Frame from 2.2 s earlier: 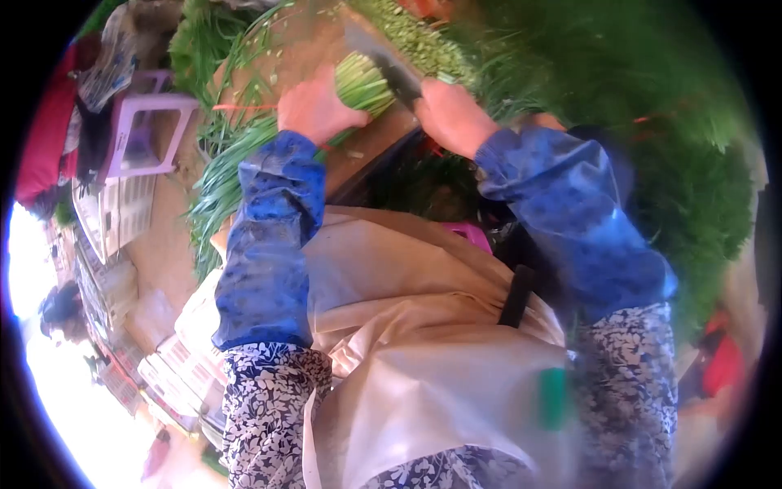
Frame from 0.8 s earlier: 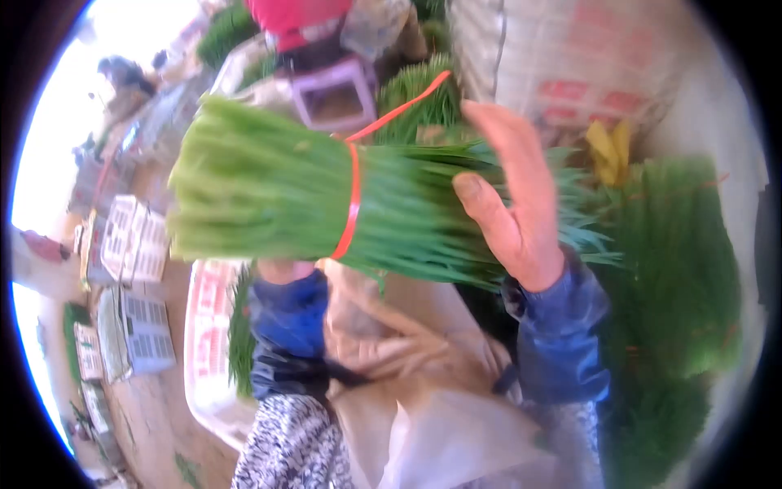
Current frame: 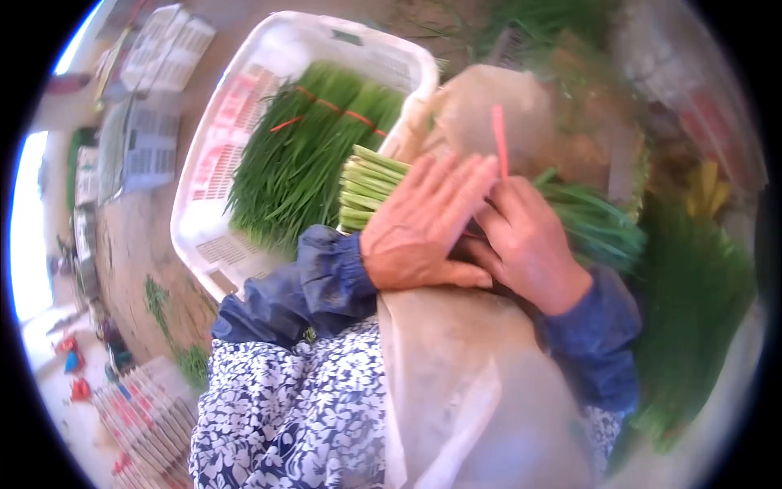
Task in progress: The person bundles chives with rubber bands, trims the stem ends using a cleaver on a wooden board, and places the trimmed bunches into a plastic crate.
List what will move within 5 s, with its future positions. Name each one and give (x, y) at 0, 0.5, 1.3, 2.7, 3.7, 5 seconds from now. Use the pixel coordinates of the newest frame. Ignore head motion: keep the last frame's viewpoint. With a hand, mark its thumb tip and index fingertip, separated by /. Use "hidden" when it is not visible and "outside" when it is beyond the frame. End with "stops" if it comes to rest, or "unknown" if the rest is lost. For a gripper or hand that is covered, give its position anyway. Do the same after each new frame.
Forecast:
chive bundle with red tie: (477, 210) (452, 194) (460, 213) (213, 165) (194, 161) (295, 102)
left hand: (475, 271)/(480, 166) (436, 223)/(436, 211) (332, 194)/(326, 167) (210, 161)/(200, 143) (200, 159)/(187, 145) (311, 79)/(291, 78)
right hand: (481, 233)/(482, 214) (451, 238)/(454, 251) (534, 212)/(553, 133) (336, 87)/(332, 80) (300, 110)/(300, 106) (294, 117)/(301, 102)

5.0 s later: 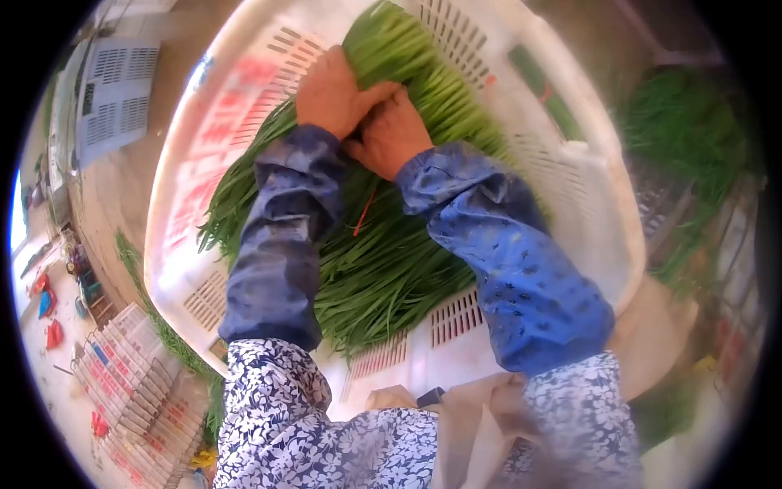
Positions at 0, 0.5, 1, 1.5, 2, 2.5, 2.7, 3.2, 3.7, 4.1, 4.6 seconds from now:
chive bundle with red tie: (342, 104) (330, 95) (328, 102) (330, 105) (337, 104) (316, 116) (297, 125) (294, 132) (296, 139) (281, 148) (303, 136)
left hand: (389, 84)/(345, 63) (400, 77)/(358, 47) (387, 63)/(361, 50) (389, 66)/(361, 51) (360, 63)/(370, 46) (376, 50)/(366, 37) (379, 54)/(361, 44) (314, 154)/(283, 118) (265, 180)/(247, 154) (320, 166)/(331, 141) (297, 175)/(310, 167)
right hand: (339, 148)/(355, 110) (345, 147)/(353, 103) (345, 156)/(364, 119) (412, 60)/(405, 51) (405, 79)/(399, 72) unknown

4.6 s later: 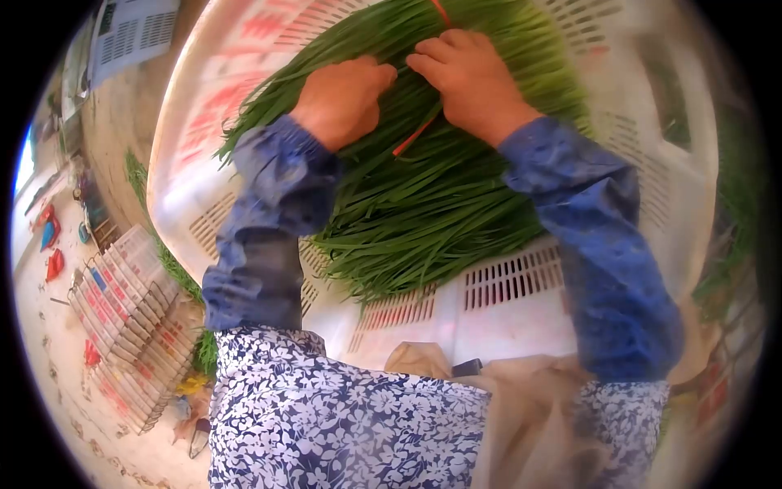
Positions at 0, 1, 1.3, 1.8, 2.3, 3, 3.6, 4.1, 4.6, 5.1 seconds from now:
chive bundle with red tie: (385, 43) (347, 58) (347, 58) (366, 28) (308, 45) (333, 7) hidden hidden hidden hidden
chive bundle with red tie: hidden hidden hidden hidden hidden hidden hidden hidden (545, 408) (550, 424)
left hand: (361, 88)/(377, 83) (376, 94)/(401, 56) (329, 164)/(343, 142) (418, 76)/(373, 8) (453, 86)/(381, 8) outside outside unknown
right hand: (435, 81)/(410, 61) (427, 143)/(398, 133) (433, 111)/(398, 92) (454, 74)/(419, 21) (458, 35)/outside (659, 484)/(679, 470) outside (542, 409)/(545, 409) (527, 408)/(542, 416) (551, 429)/(556, 426)

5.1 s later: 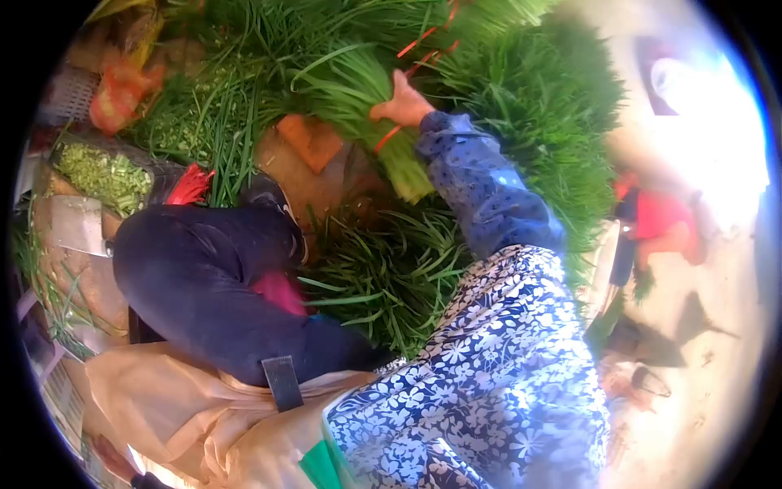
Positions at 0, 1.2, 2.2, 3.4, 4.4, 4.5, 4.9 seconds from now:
steel cleaver: (77, 225) (76, 204) (42, 258) (48, 211) (57, 214) (48, 213) (63, 201)
chive bundle with red tie: (373, 112) (69, 318) (73, 314) (76, 304) (64, 302) (61, 297) (42, 310)
left hand: (100, 436)/(89, 429) (85, 309)/(43, 280) (96, 272)/(48, 241) (71, 244)/(61, 240) (83, 255)/(59, 244) (82, 265)/(50, 243) unknown
right hand: (370, 115)/(392, 75) (110, 231)/(91, 212) (67, 284)/(71, 276) (70, 235)/(78, 227) (69, 229)/(76, 220) (67, 216)/(69, 206) (94, 228)/(81, 219)

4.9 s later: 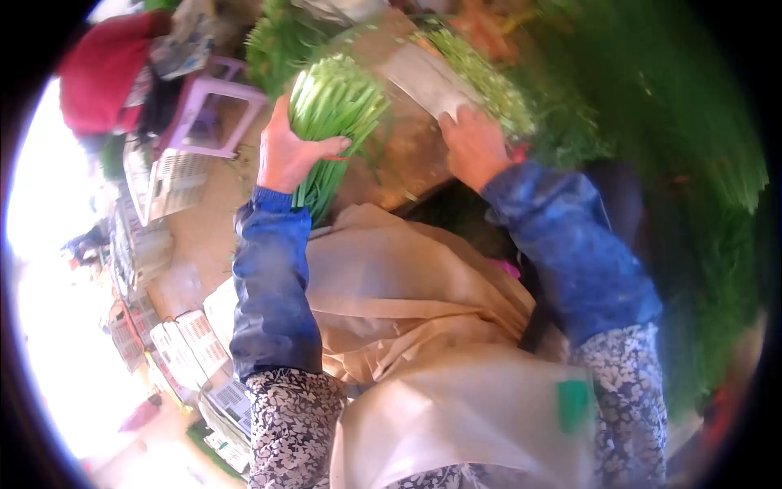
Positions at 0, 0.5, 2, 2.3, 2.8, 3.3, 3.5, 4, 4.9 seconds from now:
steel cleaver: (429, 83) (439, 98) stops
chive bundle with red tie: (324, 128) (168, 231) (54, 309) (320, 330) (327, 313) (331, 307) (332, 309) (332, 299) (339, 300)
left hand: (342, 137)/(315, 94) (231, 241)/(181, 198) (79, 361)/(33, 252) (322, 307)/(270, 243) (334, 301)/(277, 253) (350, 300)/(283, 246) (349, 301)/(281, 249) (344, 306)/(283, 249) (355, 298)/(295, 242)
right hand: (452, 136)/(449, 117) (212, 223)/(190, 192) (236, 199)/(206, 162) (341, 330)/(330, 309) (333, 261)/(325, 236) (355, 245)/(352, 222) (357, 277)/(348, 259) (383, 205)/(381, 194) (384, 277)/(360, 263)

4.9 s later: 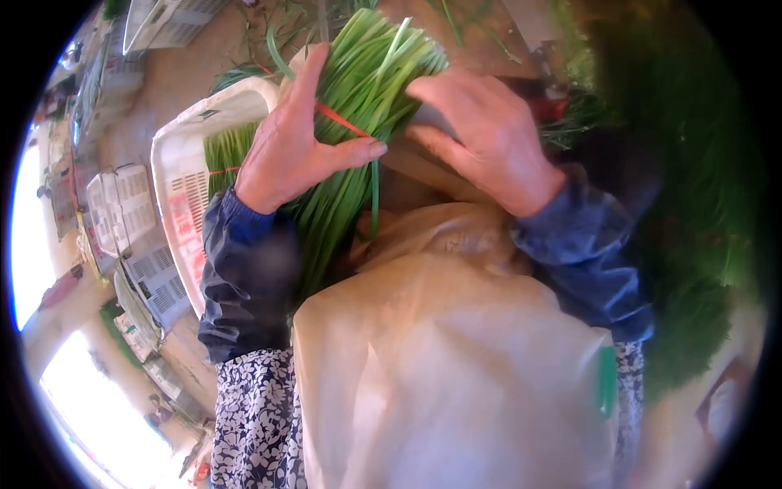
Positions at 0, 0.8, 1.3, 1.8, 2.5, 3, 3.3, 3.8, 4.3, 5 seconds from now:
chive bundle with red tie: (352, 134) (354, 135) (355, 133) (362, 127) (350, 133) (368, 134) (372, 131) (378, 133) (359, 133) (373, 132)
left hand: (371, 142)/(321, 49) (366, 118)/(324, 50) (379, 144)/(336, 36) (382, 171)/(329, 51) (370, 155)/(331, 51) (383, 163)/(340, 54) (390, 162)/(340, 52) (386, 168)/(342, 53) (370, 164)/(324, 55) (399, 114)/(349, 24)
right hand: (431, 124)/(424, 86) (567, 70)/(553, 31) (432, 70)/(430, 54) (422, 77)/(424, 66) (427, 87)/(436, 59) (434, 88)/(428, 67) (445, 89)/(441, 75) (511, 67)/(512, 60) (543, 85)/(530, 46) (478, 85)/(473, 70)

